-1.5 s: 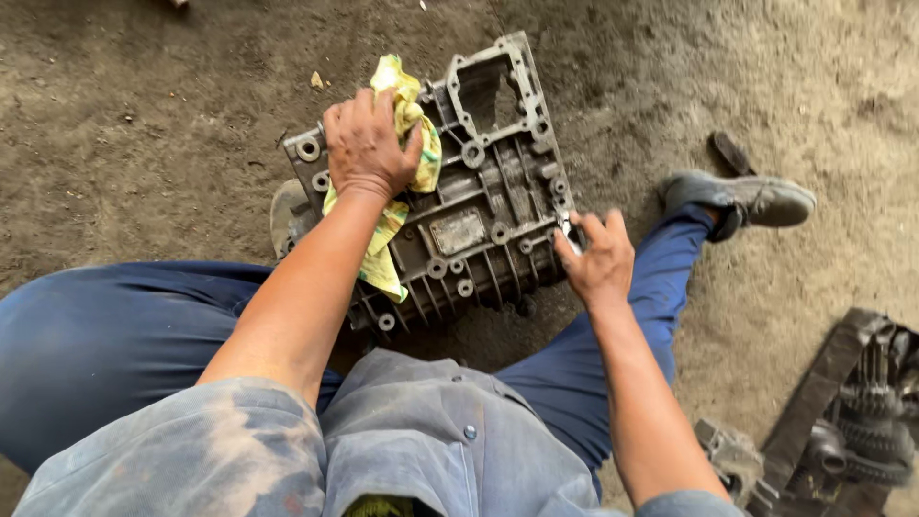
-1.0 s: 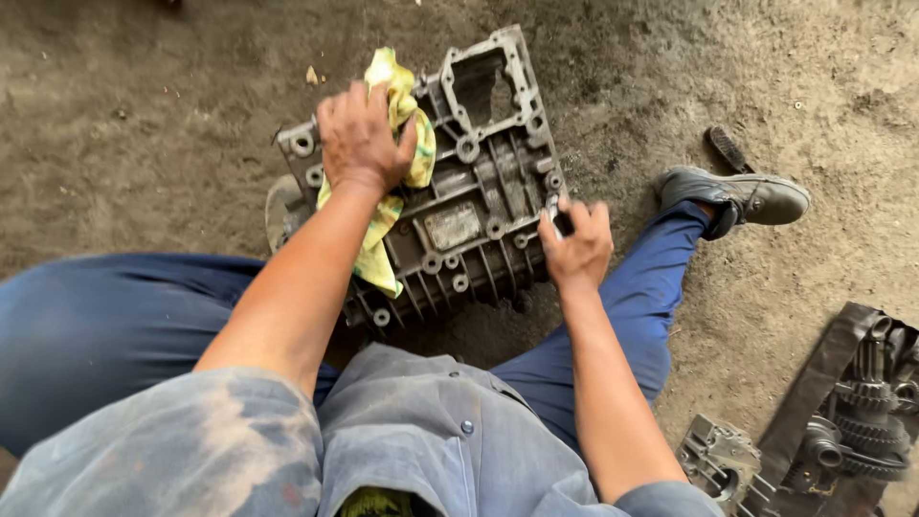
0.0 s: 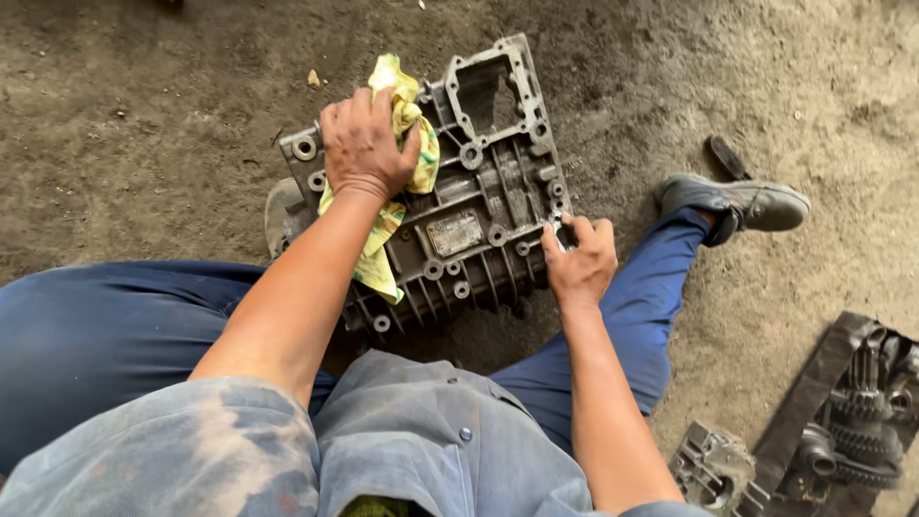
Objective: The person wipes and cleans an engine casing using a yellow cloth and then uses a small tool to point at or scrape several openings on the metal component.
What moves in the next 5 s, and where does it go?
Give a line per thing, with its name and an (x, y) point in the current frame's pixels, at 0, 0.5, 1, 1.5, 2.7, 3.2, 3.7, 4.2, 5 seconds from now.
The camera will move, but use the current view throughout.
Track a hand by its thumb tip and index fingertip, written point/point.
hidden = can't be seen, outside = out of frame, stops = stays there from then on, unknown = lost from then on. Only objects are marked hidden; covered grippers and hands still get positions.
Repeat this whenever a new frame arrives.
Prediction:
yellow patterned cloth: (402, 177) (402, 168) (402, 173) (401, 179) (660, 471) (544, 308) (418, 173) (434, 201) (439, 228)
small metal scraper: (563, 233) (562, 221) (562, 215) (569, 256) (571, 257) (679, 255) (546, 202) (520, 196) (533, 181)
left hand: (414, 123)/(386, 97) (417, 119)/(387, 84) (419, 124)/(388, 92) (409, 121)/(386, 90) (567, 259)/(570, 240) (410, 128)/(390, 95) (387, 167)/(392, 156) (439, 152)/(422, 138) (345, 252)/(353, 212)
right hand: (548, 219)/(568, 212) (548, 218)/(568, 211) (546, 213)/(566, 211) (553, 250)/(567, 239) (606, 251)/(573, 246) (741, 246)/(697, 244) (567, 185)/(549, 181) (495, 208)/(527, 175) (488, 307)/(492, 275)

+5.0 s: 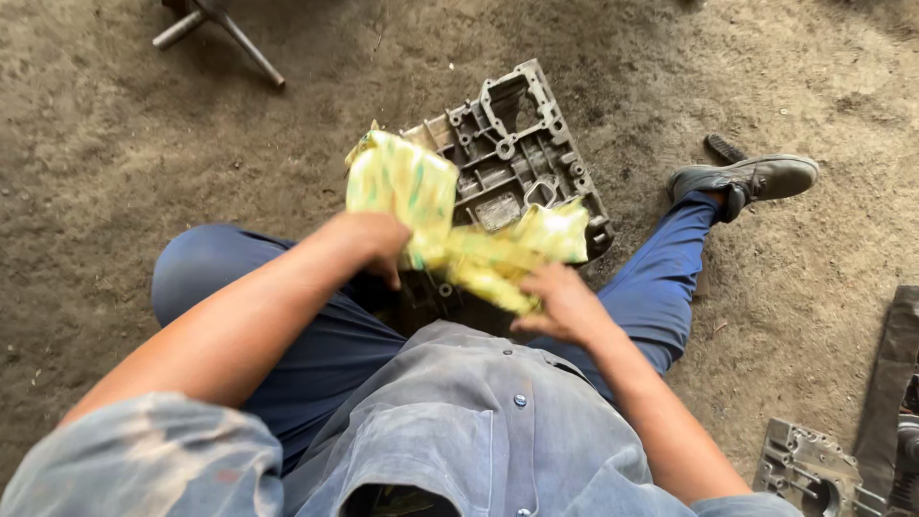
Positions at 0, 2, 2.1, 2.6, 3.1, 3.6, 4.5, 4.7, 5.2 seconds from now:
yellow patterned cloth: (457, 237) (551, 191) (441, 230) (418, 264) (393, 264) stops
smaller yellow cloth scrap: hidden (251, 111) (289, 82) (467, 126) (418, 263) (457, 249) (544, 226) (550, 220) (590, 258)
small metal scraper: (540, 197) (540, 197) (540, 197) (540, 197) (525, 226) (528, 237) (565, 225) (570, 230) (579, 239)
left hand: (395, 281)/(399, 250) outside/(190, 2) outside (432, 55)/(448, 42) (414, 259)/(421, 218) (449, 240)/(435, 215) (527, 194)/(542, 193) (544, 213)/(549, 196) (573, 253)/(589, 244)
right hand: (520, 314)/(519, 285) (576, 225)/(571, 213) (519, 201)/(497, 198) (502, 200)/(465, 182) (506, 234)/(509, 218) (515, 242)/(530, 225) (548, 270)/(570, 224) (541, 280)/(585, 216) (581, 262)/(589, 233)

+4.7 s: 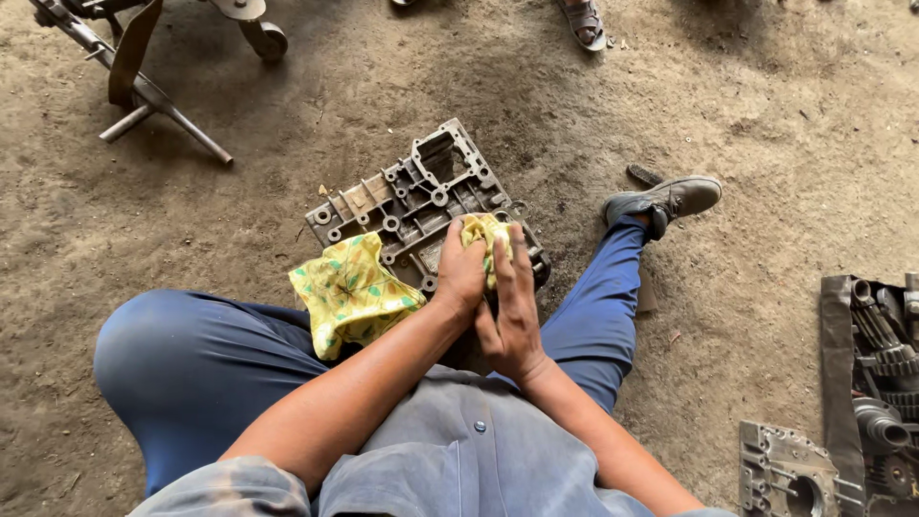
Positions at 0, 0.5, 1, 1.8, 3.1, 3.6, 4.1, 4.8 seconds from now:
smaller yellow cloth scrap: (485, 244) (531, 275) (547, 274) (533, 252) (519, 248) (528, 257) (525, 249) (518, 242)
small metal scraper: (506, 251) (520, 258) (531, 264) (529, 239) (512, 237) (521, 245) (521, 247) (514, 234)
left hand: (483, 238)/(485, 222) (513, 272)/(530, 262) (426, 211)/(394, 186) (401, 219)/(367, 192) stops
right hand: (480, 300)/(510, 237) (521, 279)/(527, 252) (539, 277)/(534, 260) (512, 250)/(519, 240) (504, 248)/(507, 240) (510, 258)/(515, 249) (507, 245)/(517, 239) (504, 250)/(515, 246)

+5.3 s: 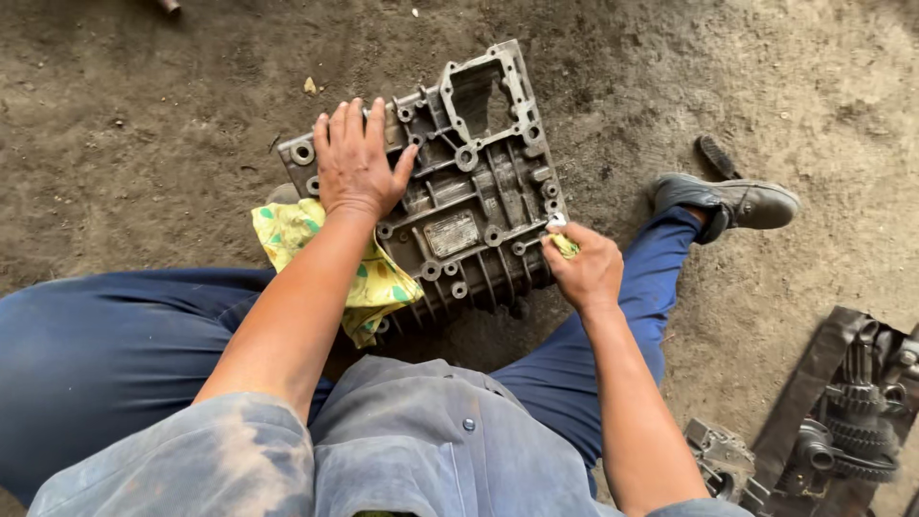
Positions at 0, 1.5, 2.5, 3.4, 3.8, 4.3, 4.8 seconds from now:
smaller yellow cloth scrap: (564, 246) (583, 301) (589, 289) (582, 245) (565, 213) (577, 217) (566, 219)
small metal scraper: (556, 224) (575, 279) (576, 275) (574, 227) (560, 196) (571, 198) (571, 200)
left hand: (413, 144)/(374, 93) (410, 143)/(371, 95) (409, 139)/(370, 91) (408, 138)/(368, 91) (407, 140)/(368, 91) (409, 135)/(370, 81) (396, 129)/(358, 73)
right hand: (544, 231)/(553, 221) (570, 299)/(578, 273) (574, 290)/(583, 275) (561, 245)/(576, 233) (553, 219)/(565, 206) (565, 218)/(576, 200) (564, 204)/(574, 190)

